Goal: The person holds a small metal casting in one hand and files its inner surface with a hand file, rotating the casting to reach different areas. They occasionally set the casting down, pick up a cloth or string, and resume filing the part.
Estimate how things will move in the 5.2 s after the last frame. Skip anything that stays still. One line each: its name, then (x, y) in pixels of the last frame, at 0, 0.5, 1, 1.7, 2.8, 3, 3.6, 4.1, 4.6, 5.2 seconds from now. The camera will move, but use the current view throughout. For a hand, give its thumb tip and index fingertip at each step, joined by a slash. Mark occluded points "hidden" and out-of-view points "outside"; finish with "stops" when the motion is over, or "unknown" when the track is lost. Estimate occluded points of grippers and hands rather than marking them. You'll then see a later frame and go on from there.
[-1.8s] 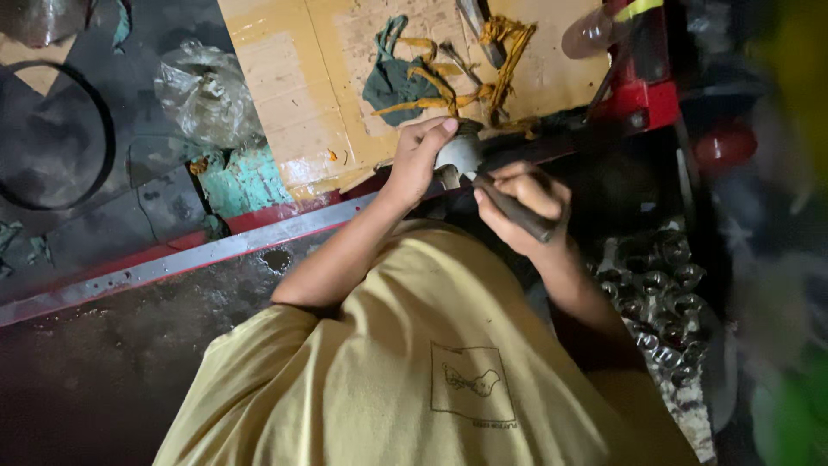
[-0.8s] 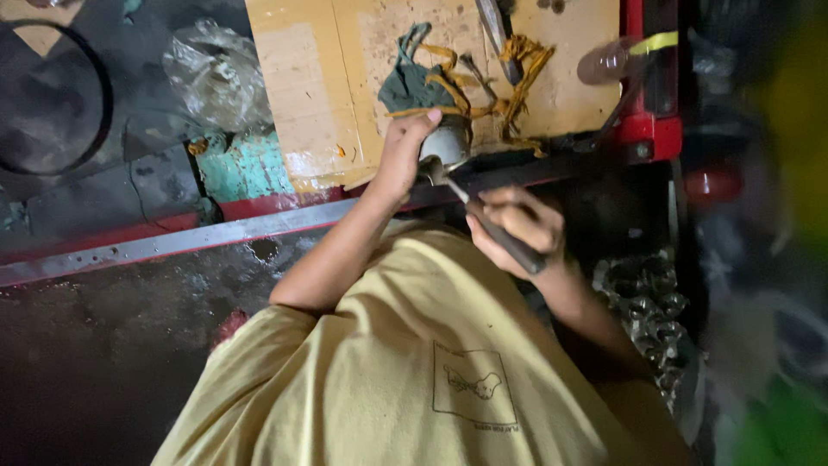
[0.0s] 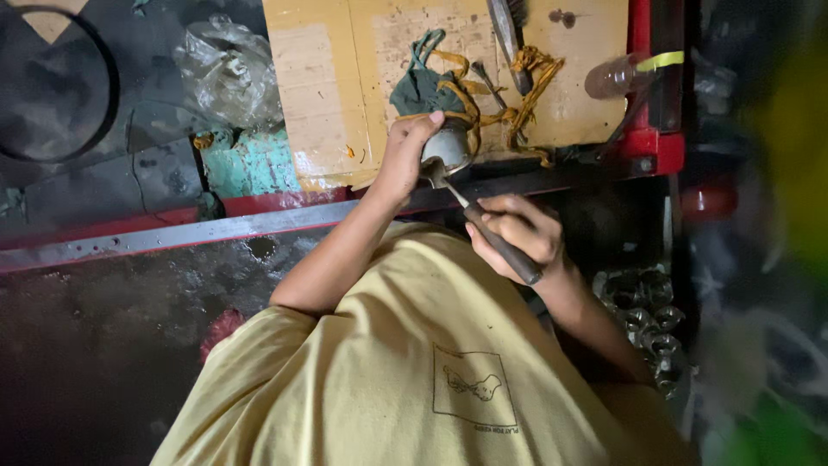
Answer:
gray metal piston casting: (445, 149) (439, 146) (442, 148) (436, 144) (427, 139) (433, 143) (429, 144) stops
hand file with dark handle: (492, 233) (486, 230) (484, 213) (482, 229) (474, 212) (481, 203) (481, 200) (492, 204) (510, 196) (503, 202)
left hand: (439, 117)/(448, 140) (430, 115)/(435, 141) (431, 113)/(431, 142) (425, 111)/(433, 138) (409, 109)/(442, 113) (407, 106)/(441, 113) (408, 108)/(439, 115) (419, 112)/(445, 121) (414, 127)/(454, 123) (406, 118)/(450, 117)
right hand: (470, 221)/(488, 220) (467, 217)/(487, 220) (463, 206)/(483, 210) (460, 214)/(478, 214) (455, 200)/(478, 203) (454, 193)/(481, 194) (455, 192)/(478, 190) (471, 210)/(475, 195) (482, 192)/(507, 185) (476, 198)/(502, 191)

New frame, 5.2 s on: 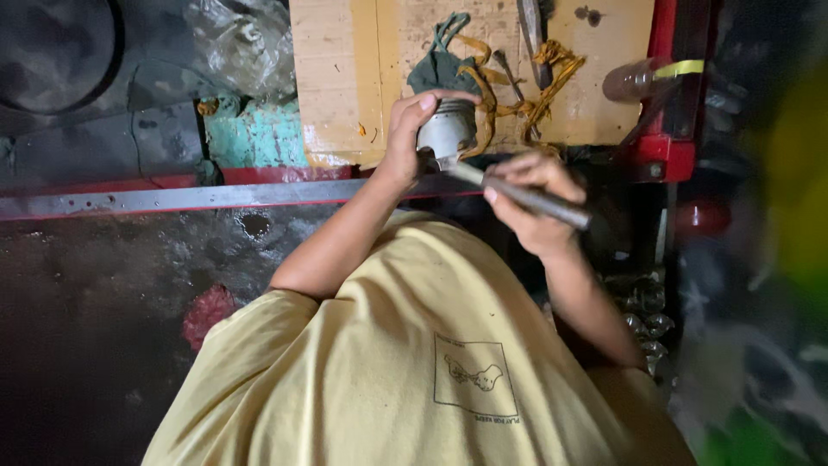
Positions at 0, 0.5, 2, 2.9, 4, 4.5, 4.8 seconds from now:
gray metal piston casting: (445, 133) (443, 133) (458, 142) (465, 144) (471, 155) (454, 124) (450, 125)
hand file with dark handle: (516, 193) (505, 203) (513, 198) (511, 206) (511, 217) (498, 186) (497, 179)
left hand: (427, 99)/(470, 103) (428, 99)/(467, 102) (456, 106)/(458, 128) (469, 111)/(489, 110) (475, 123)/(494, 123) (462, 97)/(459, 116) (464, 98)/(474, 99)
right hand: (490, 187)/(517, 182) (477, 193)/(505, 191) (482, 183)/(505, 182) (485, 192)/(510, 195) (486, 199)/(509, 203) (473, 175)/(497, 174) (471, 162)/(494, 162)

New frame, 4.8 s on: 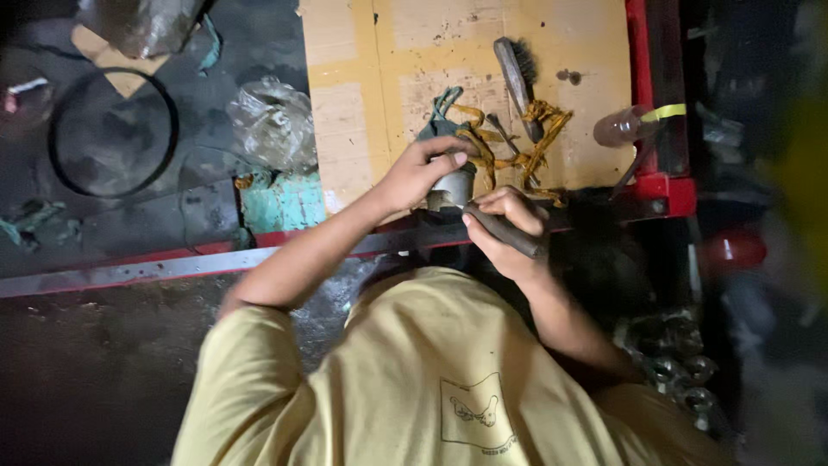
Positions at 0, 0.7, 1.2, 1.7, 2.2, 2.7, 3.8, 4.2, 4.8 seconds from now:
gray metal piston casting: (450, 183) (454, 191) (465, 206) (475, 204) (483, 175) (481, 156) (468, 169) (463, 167) (448, 164)
hand file with dark handle: (495, 227) (497, 233) (496, 245) (507, 252) (543, 206) (570, 177) (540, 186) (544, 202) (575, 171)
left hand: (460, 158)/(471, 158) (453, 163)/(468, 156) (464, 178)/(483, 174) (477, 176)/(494, 171) (483, 144)/(498, 139) (473, 127)/(489, 121) (455, 138)/(472, 132) (456, 139)/(472, 133) (431, 135)/(454, 133)
right hand: (470, 213)/(491, 211) (474, 223)/(496, 223) (476, 238)/(494, 240) (485, 245)/(504, 247) (507, 206)/(530, 205) (521, 182)/(546, 175) (500, 192)/(522, 186) (504, 206)/(529, 200) (537, 173)/(553, 169)

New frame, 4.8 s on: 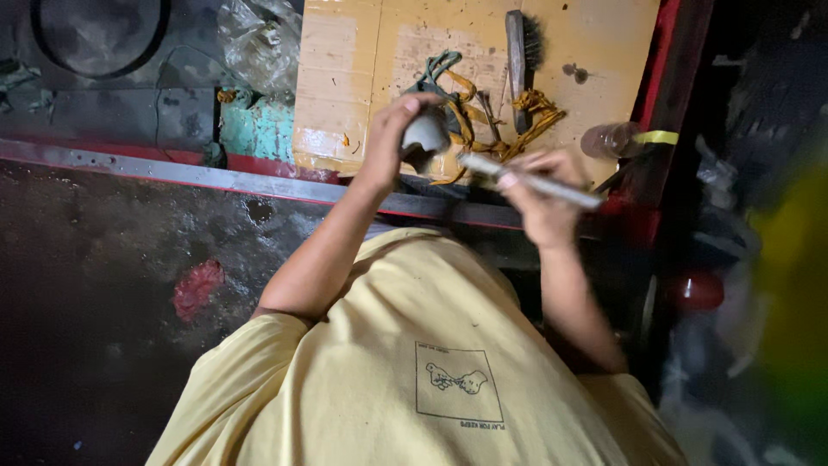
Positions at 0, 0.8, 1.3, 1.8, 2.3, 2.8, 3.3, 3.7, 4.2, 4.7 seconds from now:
gray metal piston casting: (424, 136) (384, 152) (403, 154) (434, 148) (432, 144) (432, 149) (428, 147) (422, 138) (415, 127) (421, 126)
hand file with dark handle: (530, 180) (499, 153) (501, 162) (510, 161) stops
orange rag: (536, 114) (536, 114) (536, 114) (533, 104) (549, 110) (566, 118) (575, 130) (564, 127) (524, 151) (522, 134)
left hand: (413, 101)/(440, 105) (365, 130)/(385, 125) (388, 127)/(407, 125) (423, 120)/(442, 121) (418, 118)/(438, 118) (421, 123)/(440, 121) (415, 121)/(436, 119) (407, 113)/(428, 108) (397, 100)/(420, 96) (403, 98)/(426, 95)
right hand: (507, 170)/(524, 171) (527, 146)/(532, 142) (529, 162)/(533, 155) (533, 113)/(543, 88) (568, 103)/(571, 94) (601, 127)/(585, 118) (604, 143)/(593, 114) (594, 128)/(593, 121) (551, 126)/(540, 119) (538, 130)/(525, 107)

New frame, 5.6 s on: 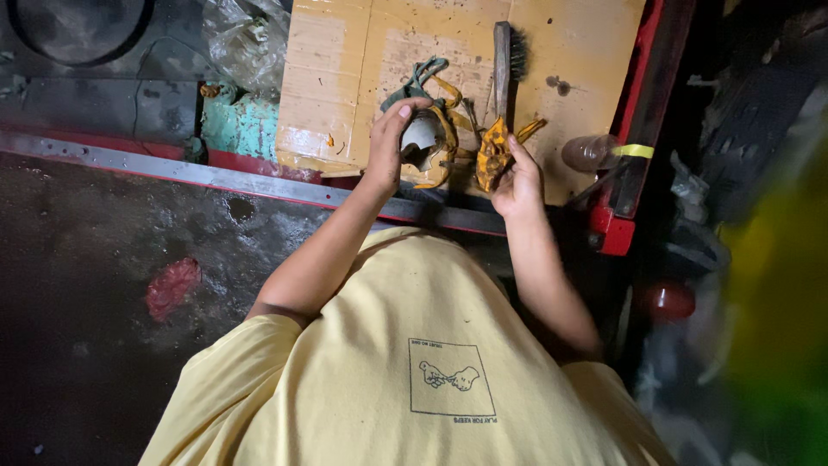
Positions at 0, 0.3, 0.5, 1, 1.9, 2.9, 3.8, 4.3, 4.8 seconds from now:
gray metal piston casting: (419, 136) (423, 136) (429, 137) (444, 129) (440, 134) (423, 129) (412, 147) (408, 151) (390, 155)
hand file with dark handle: (490, 169) (490, 169) (490, 169) (490, 169) (490, 169) (490, 169) (490, 169) (484, 169) (467, 161)
orange rag: (495, 153) (497, 155) (497, 159) (457, 152) (463, 158) (463, 157) (527, 143) (513, 125) (513, 125)
left hand: (406, 108)/(427, 106) (411, 109)/(433, 107) (414, 107)/(436, 107) (425, 101)/(451, 103) (421, 107)/(450, 104) (395, 104)/(425, 98) (388, 115)/(425, 115) (387, 122)/(419, 122) (367, 127)/(399, 125)
right hand: (513, 134)/(501, 130) (516, 140)/(500, 135) (511, 145)/(501, 138) (452, 175)/(451, 156) (439, 192)/(443, 165) (447, 183)/(437, 169) (535, 161)/(548, 133) (500, 175)/(510, 155) (464, 167)/(471, 151)

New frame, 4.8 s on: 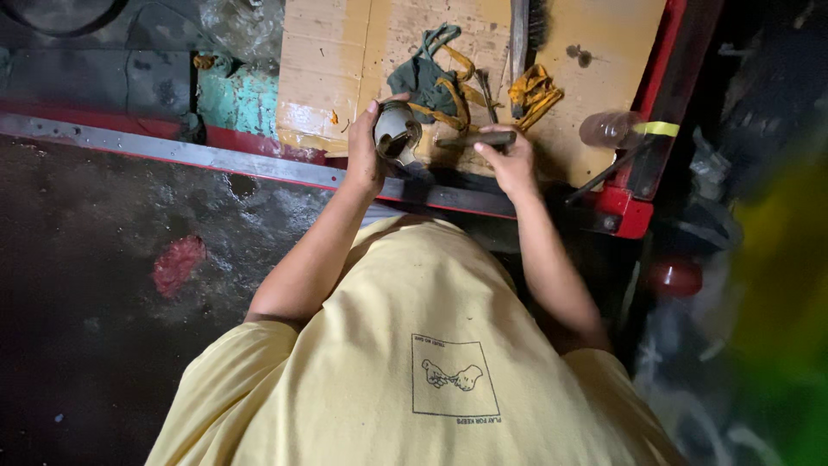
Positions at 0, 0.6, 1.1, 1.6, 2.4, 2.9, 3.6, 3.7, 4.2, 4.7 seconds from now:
gray metal piston casting: (396, 131) (390, 123) (390, 142) (407, 158) (427, 151) (402, 151) (376, 149) (372, 141) (373, 142) (368, 136)
hand file with dark handle: (479, 138) (452, 158) (370, 171) (375, 186) (436, 199) (379, 203) (290, 186) (284, 191) (293, 193) (301, 202)
left hand: (372, 101)/(405, 98) (368, 86)/(407, 90) (375, 100)/(413, 118) (399, 114)/(434, 136) (422, 107)/(453, 130) (395, 107)/(428, 130) (359, 102)/(402, 122) (358, 101)/(402, 119) (352, 94)/(398, 114) (353, 91)/(398, 110)
right hand: (474, 143)/(482, 126) (482, 183)/(502, 167) (415, 198)/(435, 195) (436, 202)/(450, 193) (469, 219)/(470, 206) (419, 212)/(428, 207) (384, 199)/(393, 199) (381, 201)/(387, 204) (381, 201)/(387, 202) (385, 207)/(393, 211)

